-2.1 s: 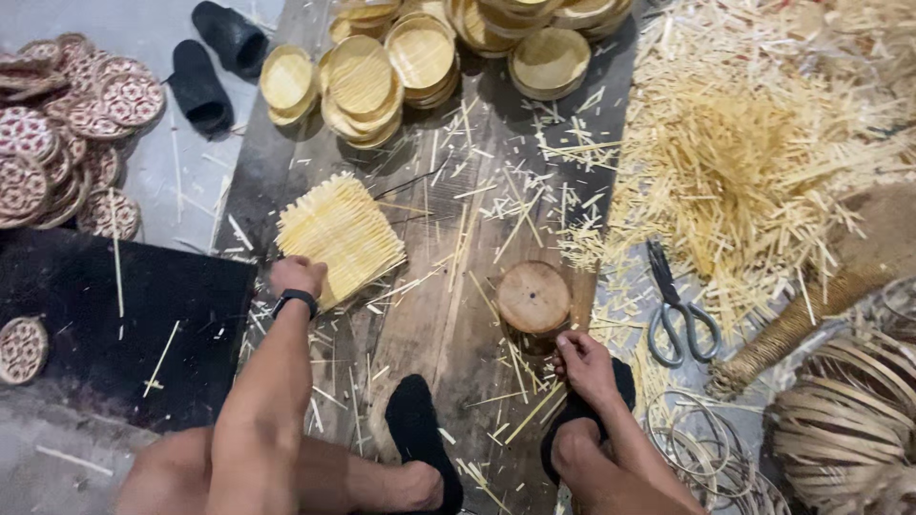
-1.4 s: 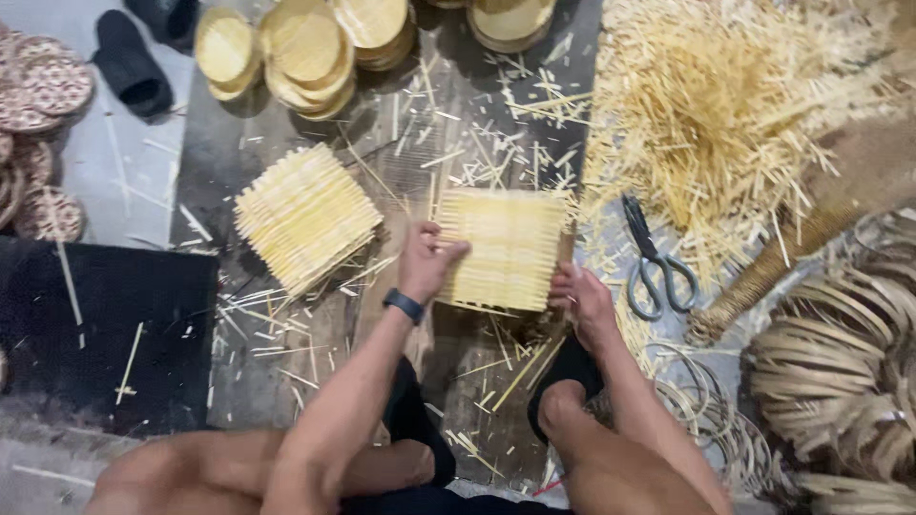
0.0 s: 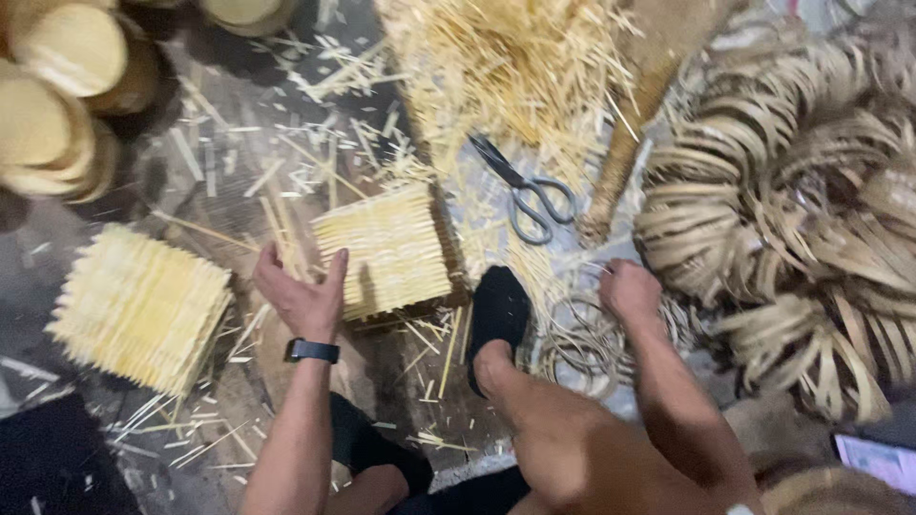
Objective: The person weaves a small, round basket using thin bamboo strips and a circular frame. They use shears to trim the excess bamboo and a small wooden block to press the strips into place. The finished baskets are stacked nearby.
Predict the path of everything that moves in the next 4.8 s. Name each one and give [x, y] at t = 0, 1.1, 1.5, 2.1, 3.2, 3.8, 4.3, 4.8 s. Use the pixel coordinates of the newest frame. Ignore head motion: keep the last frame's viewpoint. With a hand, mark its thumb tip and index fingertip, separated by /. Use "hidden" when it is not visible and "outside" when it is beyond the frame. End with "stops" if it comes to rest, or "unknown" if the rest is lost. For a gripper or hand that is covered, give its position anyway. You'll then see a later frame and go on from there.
thin bamboo ring: hidden [448, 367] [365, 269] [394, 299] [401, 245] [404, 242] [416, 231] [411, 244]
left hand: [342, 253]/[271, 244] [349, 242]/[385, 304] [260, 238]/[285, 248] [331, 237]/[327, 266] [358, 246]/[353, 245] [366, 240]/[358, 242] [374, 237]/[369, 237] [398, 215]/[393, 203]
right hand: [605, 272]/[606, 266] [410, 328]/[405, 314] [424, 216]/[404, 232] [403, 220]/[434, 242] [432, 222]/[438, 214] [435, 220]/[441, 212] [446, 216]/[451, 208] [408, 272]/[419, 295]

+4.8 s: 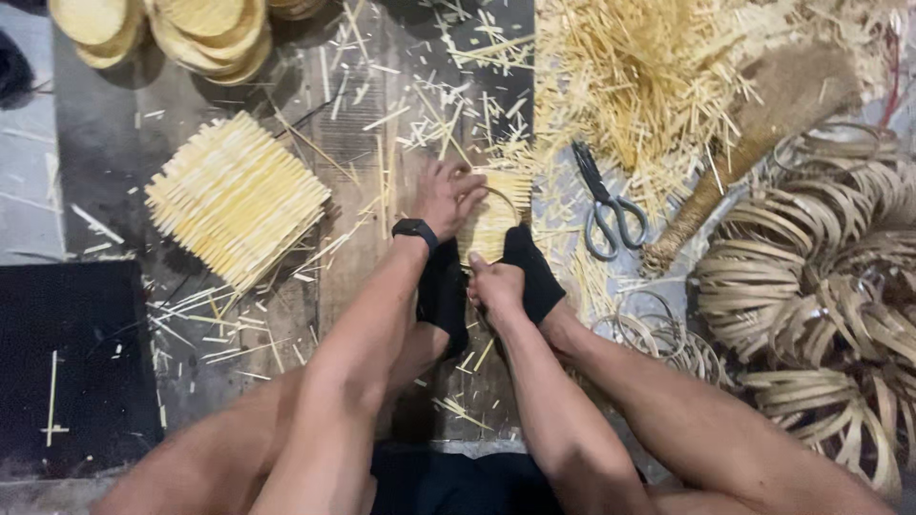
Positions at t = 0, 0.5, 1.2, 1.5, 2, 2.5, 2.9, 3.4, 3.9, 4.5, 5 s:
woven bamboo mat: [490, 222] [491, 220] [483, 224] [479, 220] [490, 237] [498, 224] [505, 224] [509, 221] [499, 220] [513, 223] [511, 227]
round wooden mold block with handle: hidden hidden hidden [462, 190] [466, 235] [478, 232] [489, 232] [491, 232] [480, 231] [494, 239] [489, 236]
metal shears: [605, 205] [605, 205] [605, 205] [605, 205] [595, 208] [586, 238] [551, 246] [549, 236] [551, 234] [547, 229] [543, 231]
left hand: [483, 193]/[481, 182] [480, 180]/[477, 182] [486, 204]/[476, 179] [462, 234]/[462, 224] [482, 252]/[446, 207] [485, 264]/[488, 198] [496, 256]/[485, 208] [482, 259]/[494, 213] [493, 256]/[477, 210] [503, 258]/[487, 206] [491, 257]/[496, 213]
right hand: [468, 251]/[469, 276] [491, 238]/[493, 256] [530, 179]/[526, 203] [671, 175]/[698, 187] [596, 248]/[623, 224] [580, 282]/[587, 266] [553, 268]/[578, 245] [565, 250]/[580, 234] stops

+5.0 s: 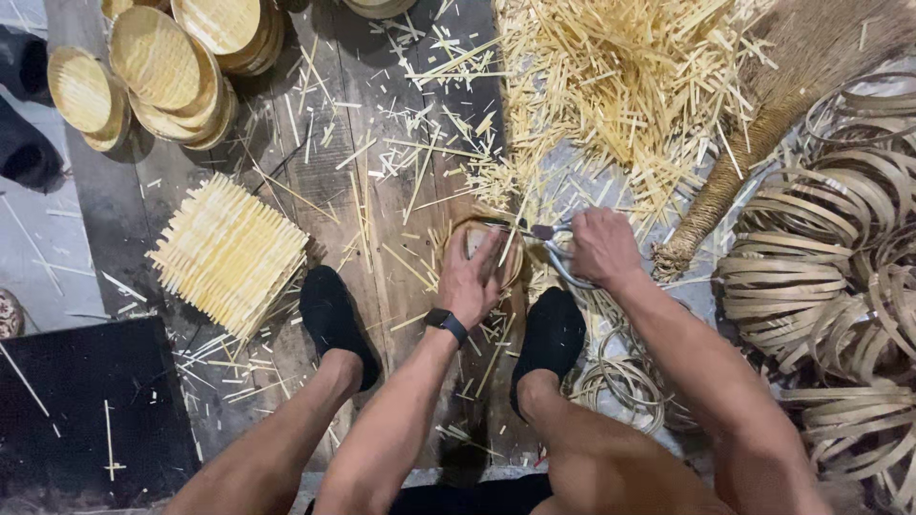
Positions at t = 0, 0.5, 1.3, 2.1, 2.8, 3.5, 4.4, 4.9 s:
woven bamboo mat: [484, 253] [478, 252] [473, 253] [482, 255] [494, 271] [484, 276] [437, 276] outside
round wooden mold block with handle: [484, 252] [480, 252] [477, 255] [481, 257] [492, 270] [485, 274] [529, 289] [493, 278]
metal shears: [548, 236] [553, 239] [548, 240] [609, 209] stops
thin bamboo ring: hidden hidden hidden [481, 254] [493, 270] [485, 273] hidden hidden
left hand: [489, 273]/[487, 228] [482, 275]/[480, 229] [490, 274]/[477, 223] [454, 217]/[443, 210] [476, 229]/[474, 224] [455, 278]/[470, 279] [414, 223]/[425, 234] [467, 250]/[462, 265]
right hand: [571, 249]/[589, 230] [572, 256]/[597, 238] [562, 251]/[589, 235] [606, 241]/[644, 222] [519, 250]/[519, 249] [514, 271]/[522, 273] [542, 272]/[537, 270] [519, 272]/[514, 268]

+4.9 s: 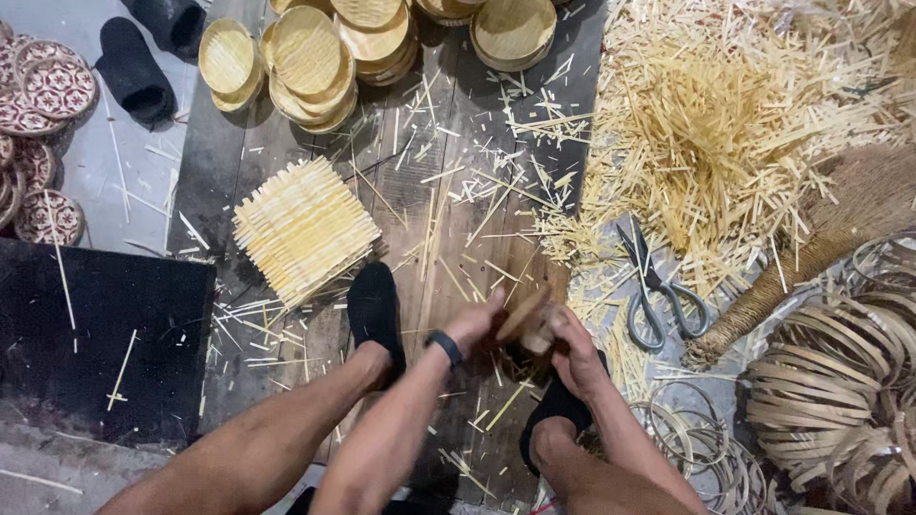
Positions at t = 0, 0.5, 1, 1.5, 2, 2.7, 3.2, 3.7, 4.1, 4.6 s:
woven bamboo mat: [305, 230] [304, 227] [444, 203] [513, 301] [503, 293] stops
round wooden mold block with handle: [530, 320] [509, 301] [507, 301] hidden hidden hidden hidden hidden hidden hidden
thin bamboo ring: hidden hidden hidden hidden hidden [671, 425] [662, 341] [569, 381] [529, 382] [520, 280]
left hand: [504, 289]/[492, 303] [370, 253]/[324, 209] [427, 261]/[431, 250] [478, 304]/[463, 285] [456, 297]/[449, 290] [414, 264]/[386, 244] [642, 348]/[651, 313] [512, 253]/[541, 281] [487, 233]/[512, 296] [467, 212]/[473, 228]
right hand: [555, 322]/[549, 317] [540, 318]/[532, 325] [568, 308]/[550, 310] [534, 315]/[541, 301] [523, 305]/[537, 298] [690, 424]/[694, 431] [665, 321]/[659, 319] [555, 308]/[544, 285] [497, 318]/[515, 317] [608, 247]/[570, 250]

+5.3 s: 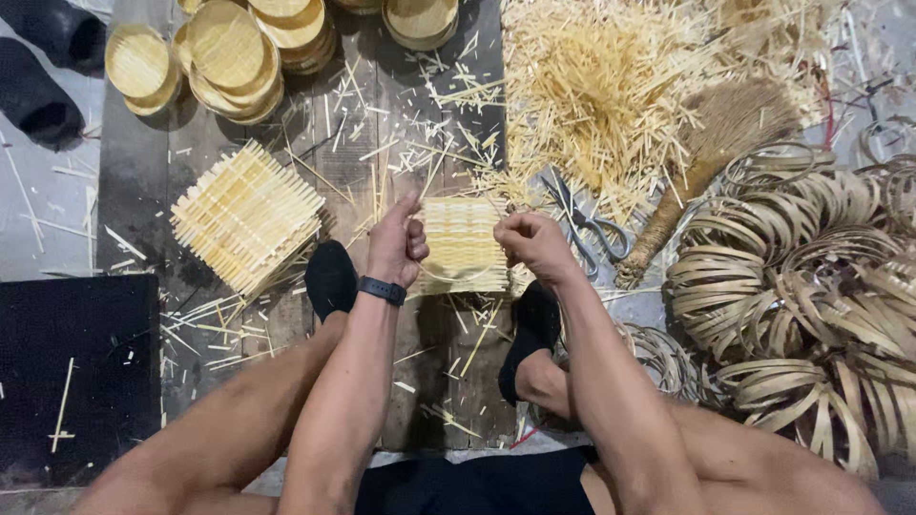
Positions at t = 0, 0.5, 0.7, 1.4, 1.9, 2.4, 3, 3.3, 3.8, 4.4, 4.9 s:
woven bamboo mat: [461, 245] [461, 245] [461, 245] [461, 245] [461, 245] [472, 237] [462, 249] [460, 249] [452, 248] [449, 260] [453, 244]
metal shears: [582, 225] [582, 225] [582, 225] [582, 225] [582, 225] [582, 225] [582, 225] [582, 225] [582, 225] [576, 226] [579, 260]
thin bamboo ring: [461, 246] [459, 255] [456, 254] [457, 252] [456, 255] [462, 253] [461, 253] [457, 246] [449, 231] hidden hidden
left hand: [412, 199]/[417, 210] [421, 252]/[417, 248] [418, 249]/[413, 245] [422, 246]/[415, 240] [424, 246]/[418, 242] [457, 211]/[458, 210] [454, 209]/[452, 217] [446, 205]/[424, 200] [425, 227]/[409, 214] [427, 294]/[435, 281] [474, 272]/[461, 232]
right hand: [496, 232]/[497, 236] [491, 250]/[497, 243] [490, 246]/[496, 240] [489, 242]/[496, 236] [482, 244]/[495, 242] [451, 278]/[451, 294] [477, 224]/[488, 247] [440, 201]/[453, 204] [460, 180]/[463, 184] [586, 260]/[601, 243] [563, 290]/[573, 284]

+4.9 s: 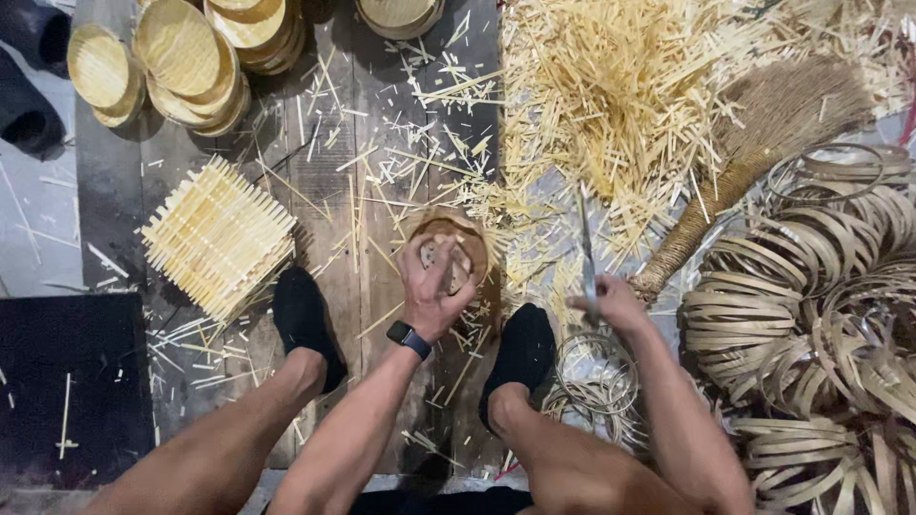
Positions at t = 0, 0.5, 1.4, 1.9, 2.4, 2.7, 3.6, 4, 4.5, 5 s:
woven bamboo mat: [448, 252] [459, 262] [467, 271] [458, 270] [461, 268] [459, 271] [461, 269] [462, 276] [464, 279] [474, 297]
round wooden mold block with handle: [447, 255] [454, 264] [468, 268] [464, 271] [467, 271] [463, 272] [465, 271] [463, 279] [460, 280] [471, 300]
metal shears: [588, 269] [535, 285] [529, 261] [534, 268] [540, 266] [529, 260] [541, 262] [540, 265] [576, 238] [590, 243]
thin bamboo ring: hidden hidden hidden hidden hidden hidden hidden hidden [470, 271] [475, 291]
left hand: [467, 286]/[452, 245] [469, 280]/[432, 242] [469, 288]/[454, 241] [473, 290]/[459, 247] [469, 293]/[462, 246] [469, 296]/[462, 245] [472, 292]/[477, 259] [461, 305]/[478, 281] [460, 287]/[449, 241] [466, 259]/[464, 253]
right hand: [568, 302]/[581, 295] [536, 302]/[555, 284] [542, 274]/[567, 262] [556, 286]/[566, 268] [551, 276]/[569, 260] [551, 278]/[565, 261] [558, 275]/[576, 261] [560, 275]/[574, 258] [575, 265]/[608, 262] [498, 278]/[504, 277]

